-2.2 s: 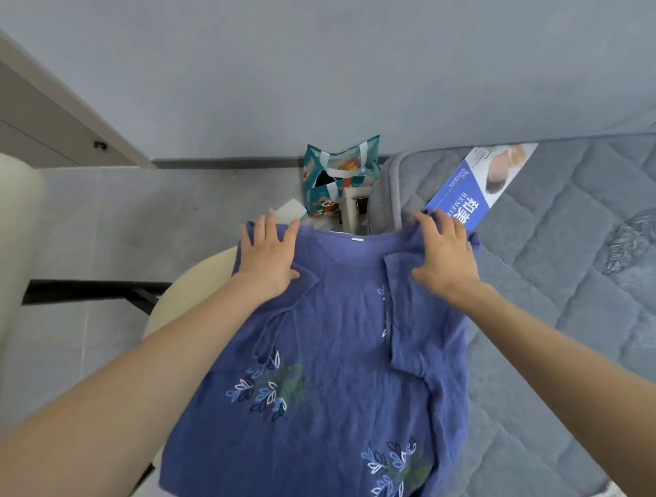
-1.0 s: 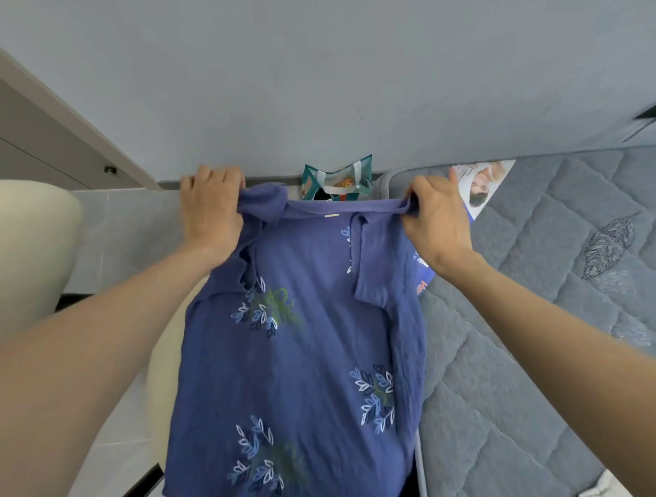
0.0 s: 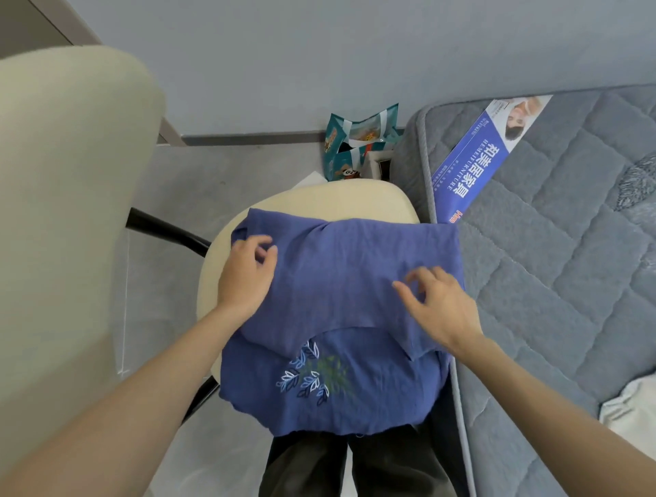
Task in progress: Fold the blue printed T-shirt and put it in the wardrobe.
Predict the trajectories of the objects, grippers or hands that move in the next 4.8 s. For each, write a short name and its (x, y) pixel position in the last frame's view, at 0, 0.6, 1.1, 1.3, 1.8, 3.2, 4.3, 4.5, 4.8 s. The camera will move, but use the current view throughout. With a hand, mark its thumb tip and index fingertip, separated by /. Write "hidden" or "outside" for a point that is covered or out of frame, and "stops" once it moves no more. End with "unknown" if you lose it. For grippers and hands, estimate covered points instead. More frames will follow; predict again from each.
blue printed T-shirt: (338, 320) (338, 312) (341, 308) (341, 315) (323, 261) (319, 305) (348, 317) (346, 321) (346, 315)
left hand: (274, 246)/(274, 244) (253, 188)/(251, 204) (292, 225)/(302, 196) (265, 221)/(282, 203) (205, 187)/(221, 162) (297, 271)/(315, 238) (324, 280)/(307, 279) (316, 274)/(312, 281) (311, 262)/(293, 255)
right hand: (396, 285)/(407, 283) (421, 240)/(417, 235) (428, 246)/(422, 223) (430, 233)/(427, 227) (407, 164)/(400, 155) (382, 355)/(364, 322) (385, 302)/(412, 288) (375, 280)/(387, 284) (382, 263)/(414, 232)

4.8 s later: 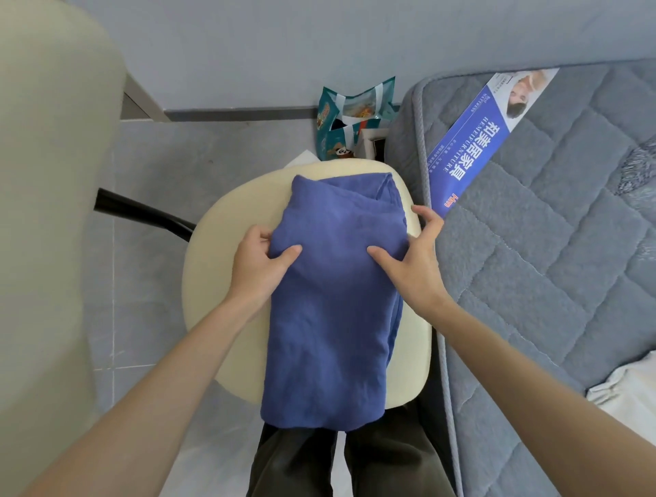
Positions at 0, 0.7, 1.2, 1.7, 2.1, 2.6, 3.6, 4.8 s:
blue printed T-shirt: (334, 302) (320, 139) (330, 269) (320, 288) (322, 287) (321, 288) (353, 460) hidden
left hand: (298, 247)/(278, 239) (194, 173)/(226, 134) (270, 319)/(268, 324) (259, 279)/(245, 278) (310, 304)/(295, 273) (282, 290)/(246, 277) outside unknown
right hand: (372, 248)/(407, 215) (429, 146)/(448, 129) (413, 294)/(408, 290) (367, 261)/(382, 234) (336, 301)/(338, 262) (348, 275)/(372, 248) outside/(592, 415) unknown

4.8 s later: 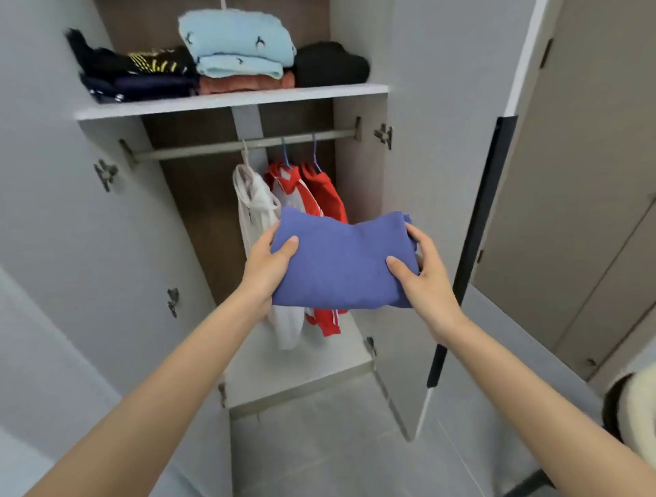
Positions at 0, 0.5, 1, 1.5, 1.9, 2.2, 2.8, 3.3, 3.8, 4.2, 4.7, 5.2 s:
blue printed T-shirt: (343, 261) (249, 69) (150, 6) (116, 4) (135, 45) (138, 56) (134, 40) (134, 40) (134, 40) (134, 40) hidden hidden
left hand: (296, 235)/(292, 220) (193, 44)/(188, 34) outside outside (113, 19)/(114, 23) (119, 36)/(122, 49) (104, 1)/outside (122, 10)/outside (143, 77)/(144, 54) (258, 167)/(267, 139) (543, 332)/(553, 303) outside
right hand: (389, 255)/(403, 220) (292, 48)/(305, 13) outside (143, 2)/outside (138, 25)/(134, 10) (152, 49)/(151, 38) (148, 8)/outside (183, 20)/(171, 7) (211, 87)/(204, 71) (319, 192)/(309, 175) (639, 406)/(617, 375) outside

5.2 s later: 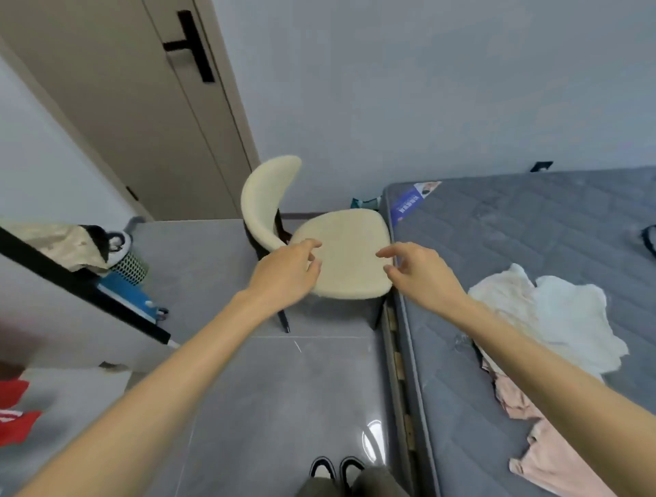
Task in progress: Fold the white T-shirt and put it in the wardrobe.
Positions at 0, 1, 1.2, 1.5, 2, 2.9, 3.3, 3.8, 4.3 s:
white T-shirt: (551, 316) (551, 316) (551, 316) (552, 318) (510, 325) (466, 318) (452, 283) (400, 244) (313, 243)
left hand: (318, 253)/(321, 234) (498, 340)/(503, 330) (496, 357)/(507, 343) (500, 344)/(502, 345) (452, 347)/(448, 351) (426, 305)/(420, 306) (410, 248)/(413, 254) (380, 182)/(382, 192) (296, 127)/(295, 133)
right hand: (387, 266)/(376, 254) (537, 379)/(536, 368) (528, 379)/(528, 366) (532, 362)/(530, 363) (482, 368)/(483, 372) (450, 306)/(458, 308) (453, 248)/(457, 253) (433, 189)/(434, 191) (354, 202)/(362, 216)

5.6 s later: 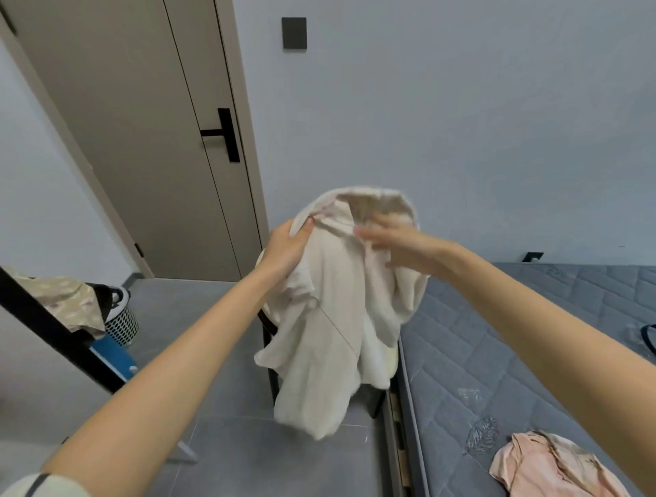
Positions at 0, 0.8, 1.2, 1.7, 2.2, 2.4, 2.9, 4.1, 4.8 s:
white T-shirt: (333, 302) (380, 271) (350, 340) (351, 326) (393, 301) (408, 297) (387, 341) (440, 362) (466, 308)
left hand: (310, 217)/(318, 223) (369, 289)/(352, 285) (346, 237)/(349, 242) (271, 244)/(273, 253) (388, 345)/(373, 283) (346, 304)/(354, 298) (311, 249)/(308, 263) (345, 266)/(330, 254) (371, 179)/(372, 187)
right hand: (351, 229)/(346, 217) (375, 209)/(375, 224) (374, 287)/(368, 253) (408, 254)/(399, 253) (404, 217)/(396, 214) (441, 213)/(439, 207) (462, 273)/(468, 256) (506, 258)/(519, 279) (558, 191)/(557, 199)

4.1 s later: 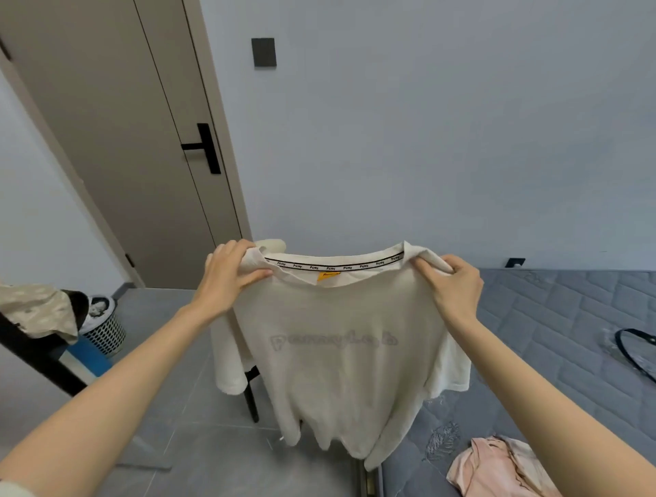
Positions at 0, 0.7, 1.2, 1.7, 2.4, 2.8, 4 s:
white T-shirt: (338, 354) (365, 302) (344, 242) (341, 272) (366, 297) (357, 315) (340, 315)
left hand: (269, 266)/(257, 255) (295, 185)/(300, 192) (287, 131)/(289, 139) (319, 191)/(315, 199) (333, 262)/(333, 263) (313, 301)/(302, 298) (289, 318)/(284, 321)
right hand: (417, 256)/(430, 276) (458, 191)/(459, 199) (454, 156)/(463, 171) (431, 207)/(438, 217) (411, 263)/(409, 262) (364, 304)/(362, 298) (296, 297)/(299, 292)

